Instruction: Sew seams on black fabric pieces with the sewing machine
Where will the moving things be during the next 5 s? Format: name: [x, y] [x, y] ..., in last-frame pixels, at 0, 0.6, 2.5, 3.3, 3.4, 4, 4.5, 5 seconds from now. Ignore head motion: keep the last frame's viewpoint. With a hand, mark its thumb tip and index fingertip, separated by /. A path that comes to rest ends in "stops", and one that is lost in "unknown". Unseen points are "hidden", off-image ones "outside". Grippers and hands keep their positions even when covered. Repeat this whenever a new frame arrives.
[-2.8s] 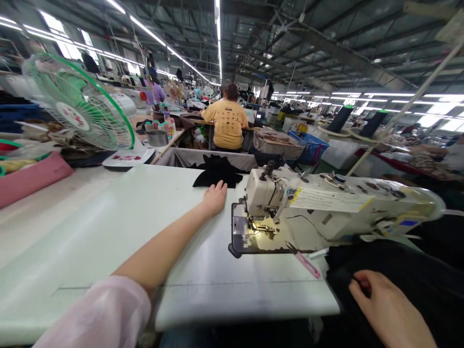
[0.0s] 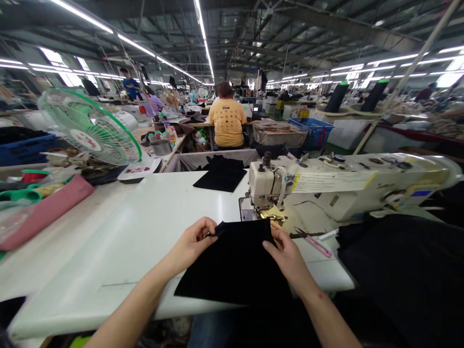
black fabric piece: [236, 263] [246, 276] [238, 280] [242, 277] [231, 271] [231, 278] [233, 261] [232, 243]
left hand: [215, 235]/[213, 233] [216, 238]/[214, 238] [214, 234]/[206, 238] [212, 231]/[194, 233] [216, 222]/[198, 224] [252, 224]/[251, 225] [255, 213]/[253, 212] [262, 281]/[268, 275]
right hand: [264, 239]/[265, 237] [291, 262]/[292, 256] unknown

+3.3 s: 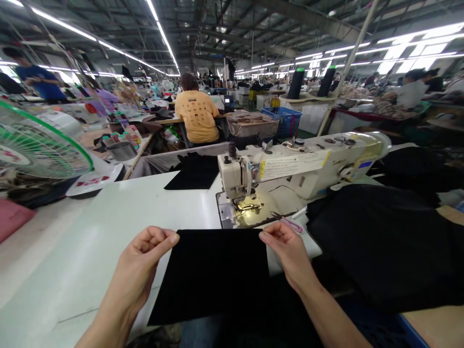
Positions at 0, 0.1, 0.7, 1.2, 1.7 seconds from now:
black fabric piece: [216, 276] [203, 273] [210, 278] [212, 261] [209, 243]
left hand: [179, 237]/[159, 244] [183, 227]/[163, 233] [229, 219]/[228, 220] [231, 208]/[230, 207] [243, 272]/[247, 265]
right hand: [260, 234]/[265, 234] [257, 249]/[262, 243] [262, 292]/[248, 293] [260, 273]/[250, 275] [257, 266]/[245, 267]

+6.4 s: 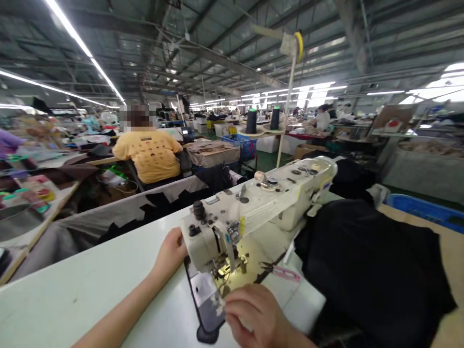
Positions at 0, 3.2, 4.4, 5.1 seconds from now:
right hand: [232, 314]/[224, 315] outside [233, 335]/[234, 309] [260, 316]/[258, 293]

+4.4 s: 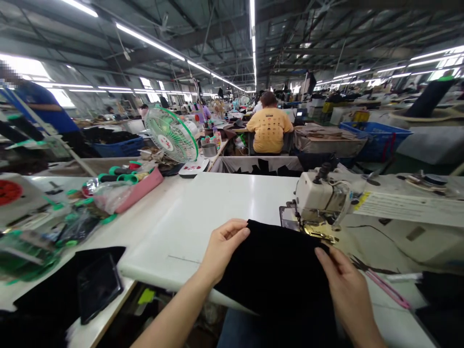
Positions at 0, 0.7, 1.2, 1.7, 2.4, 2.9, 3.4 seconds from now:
black fabric piece: [277, 271] [294, 272] [296, 275] [289, 268] [273, 284] [277, 271] [274, 262]
left hand: [251, 231]/[252, 230] [258, 228]/[255, 228] [258, 225]/[254, 229] [254, 228]/[243, 224] [294, 233]/[295, 234] [299, 224]/[299, 221] [307, 250]/[308, 242]
right hand: [316, 249]/[314, 245] [342, 259]/[341, 251] [347, 258]/[348, 253] [350, 253]/[348, 253] [331, 331]/[322, 324] [338, 314]/[324, 307] [339, 320]/[321, 304]

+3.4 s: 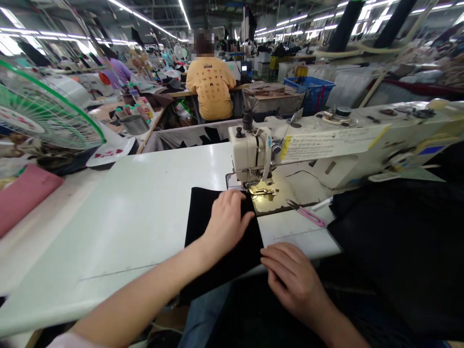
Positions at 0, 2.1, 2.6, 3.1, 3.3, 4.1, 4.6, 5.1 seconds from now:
black fabric piece: [214, 242] [192, 175] stops
black fabric piece: hidden [303, 295] [259, 280] [232, 271] [226, 241] [223, 254] [232, 254] [223, 257]
left hand: [248, 216]/[248, 208] [272, 219]/[267, 221] unknown
right hand: [274, 268]/[259, 263] [334, 291]/[316, 242] unknown

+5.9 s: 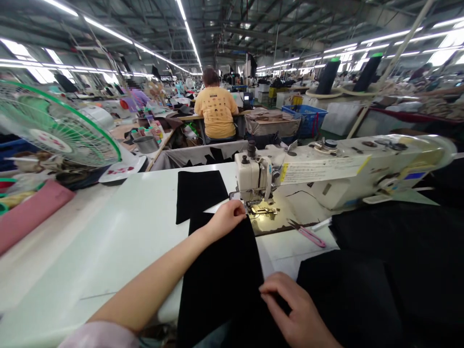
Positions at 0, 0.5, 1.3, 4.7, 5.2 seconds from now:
black fabric piece: [221, 276] [224, 265] [222, 221] [217, 197] [217, 197]
black fabric piece: [348, 295] [348, 295] [348, 295] [240, 289] [236, 263]
left hand: [243, 215]/[243, 215] [246, 209]/[245, 207] [252, 250]/[257, 248] unknown
right hand: [270, 294]/[262, 299] [279, 285]/[264, 285] [271, 253]/[259, 245] [298, 299]/[312, 328] [271, 231]/[273, 235]

